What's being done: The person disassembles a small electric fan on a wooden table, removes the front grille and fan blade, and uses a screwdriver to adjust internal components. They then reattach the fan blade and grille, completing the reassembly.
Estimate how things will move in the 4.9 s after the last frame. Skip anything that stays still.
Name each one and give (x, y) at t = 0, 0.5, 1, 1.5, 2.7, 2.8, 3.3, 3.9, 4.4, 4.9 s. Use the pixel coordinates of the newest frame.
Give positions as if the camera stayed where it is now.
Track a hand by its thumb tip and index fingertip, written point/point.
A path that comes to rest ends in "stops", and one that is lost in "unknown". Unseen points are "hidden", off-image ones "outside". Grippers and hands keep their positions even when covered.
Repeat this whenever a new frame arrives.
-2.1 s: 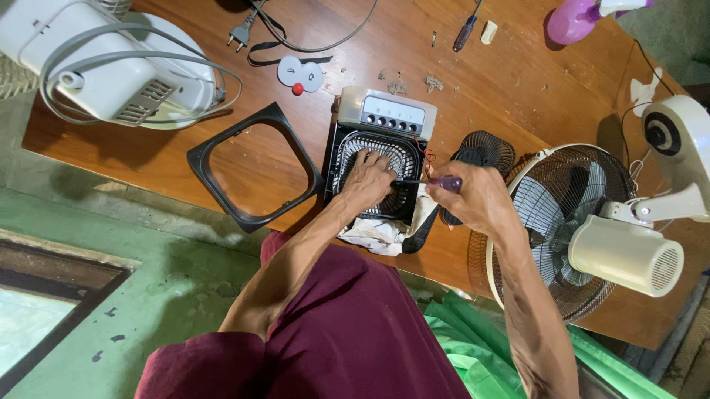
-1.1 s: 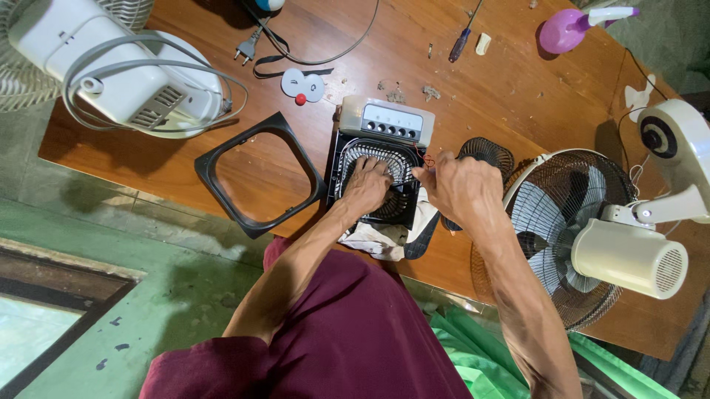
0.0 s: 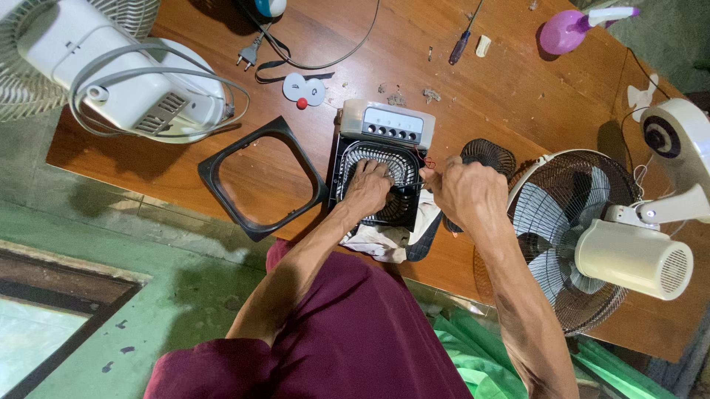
right hand: (424, 174)/(457, 177) (433, 176)/(458, 177) (429, 179)/(449, 175) (428, 177)/(449, 175) (422, 182)/(434, 171) (423, 176)/(440, 173) (426, 178)/(446, 179) (425, 185)/(434, 176) (425, 184)/(431, 172) (428, 184)/(432, 163)

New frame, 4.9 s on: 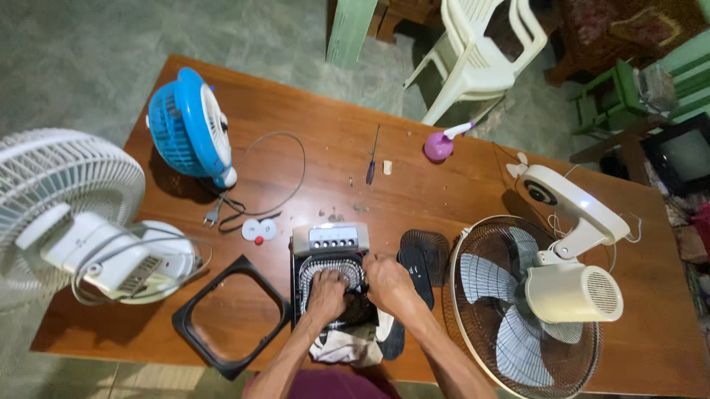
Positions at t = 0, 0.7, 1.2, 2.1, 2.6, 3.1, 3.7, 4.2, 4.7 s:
purple-handled screwdriver: (365, 284) (380, 281) (391, 278) (409, 312) stops
small square fan body with button panel: (332, 276) (331, 280) (338, 286) (341, 283) (332, 291) (329, 289) (328, 285) (327, 288) (331, 290)
left hand: (350, 298)/(346, 287) (347, 300)/(346, 291) (356, 308)/(351, 295) (340, 298)/(336, 289) (303, 300)/(284, 295) (301, 296)/(286, 303) (298, 291)/(298, 301) stops
right hand: (375, 285)/(371, 267) (375, 287)/(373, 274) (402, 282)/(403, 270) (411, 330)/(416, 321) (376, 310)/(380, 305) (364, 312)/(365, 304) (360, 308)/(360, 301) (362, 303)/(361, 304) (368, 299)/(364, 304)

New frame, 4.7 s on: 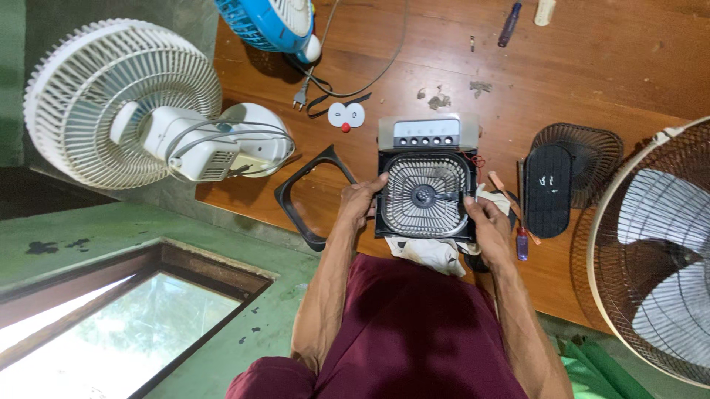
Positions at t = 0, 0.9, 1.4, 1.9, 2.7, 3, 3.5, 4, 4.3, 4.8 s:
left hand: (385, 175)/(386, 184) (379, 186)/(382, 189) (386, 189)/(385, 189) (389, 186)/(389, 193) (388, 184)/(388, 194) (389, 184)/(386, 189) (438, 181)/(460, 161) (453, 176)/(465, 161) (455, 175)/(466, 164) (454, 177)/(462, 166)
right hand: (469, 200)/(466, 202) (465, 205)/(465, 202) (463, 211)/(465, 207) (461, 211)/(465, 206) (470, 206)/(463, 205) (485, 185)/(487, 179) (476, 176)/(477, 175) (469, 176)/(472, 172) (473, 185)/(471, 178) (466, 181)/(466, 180)

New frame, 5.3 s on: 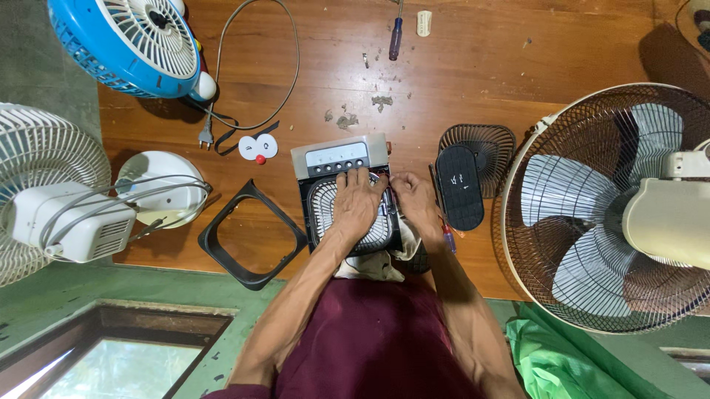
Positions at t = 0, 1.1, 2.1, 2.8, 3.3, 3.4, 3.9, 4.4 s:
small square fan body with button panel: (348, 196) (347, 195) (346, 199) (351, 203) (356, 197) (353, 194) (362, 189) (362, 189)
left hand: (372, 192)/(382, 177) (355, 209)/(368, 181) (374, 217)/(375, 200) (362, 221)/(357, 209) (352, 218)/(345, 207) (358, 219)/(353, 211) (388, 203)/(384, 192) (473, 135)/(472, 129)
right hand: (394, 179)/(392, 179) (393, 193)/(390, 182) (430, 205)/(430, 196) (426, 203)/(424, 196) (413, 208)/(411, 196) (411, 207)/(411, 196) (438, 205)/(437, 194) (520, 150)/(513, 145)

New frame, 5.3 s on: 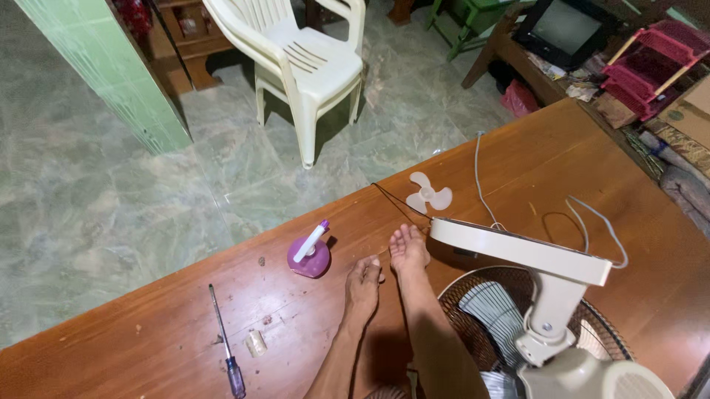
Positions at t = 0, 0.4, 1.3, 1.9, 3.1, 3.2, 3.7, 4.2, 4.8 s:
small translucent three-blade propeller: (427, 194) (432, 199) (359, 322) outside outside outside outside outside outside
left hand: (375, 262)/(379, 259) (371, 266)/(377, 261) (355, 361)/(353, 356) outside outside outside outside outside outside
right hand: (414, 227)/(410, 226) (429, 219)/(424, 216) (383, 317)/(383, 324) outside outside outside outside outside outside

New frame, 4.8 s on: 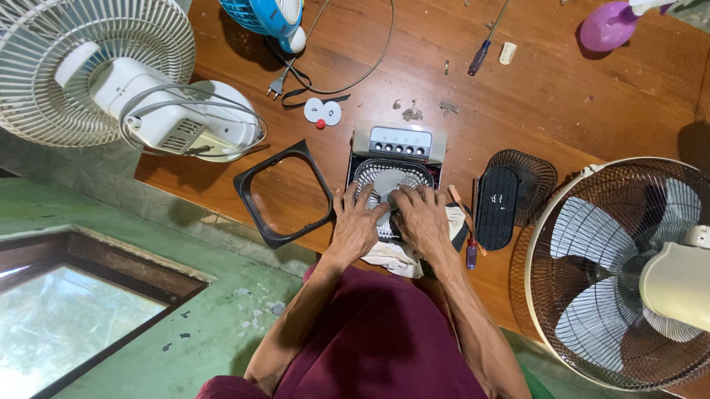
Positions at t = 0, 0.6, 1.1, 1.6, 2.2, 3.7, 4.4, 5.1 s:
left hand: (370, 222)/(387, 206) (348, 192)/(338, 179) (346, 190)/(339, 182) (345, 192)/(342, 182) (347, 193)/(341, 183) (380, 201)/(340, 179) (389, 195)/(342, 176) (374, 187)/(342, 178)
right hand: (397, 216)/(396, 194) (405, 201)/(411, 187) (387, 208)/(394, 193) (386, 209)/(390, 196) (387, 209)/(393, 196) (423, 217)/(407, 198) (420, 215)/(416, 196) (424, 221)/(413, 220)

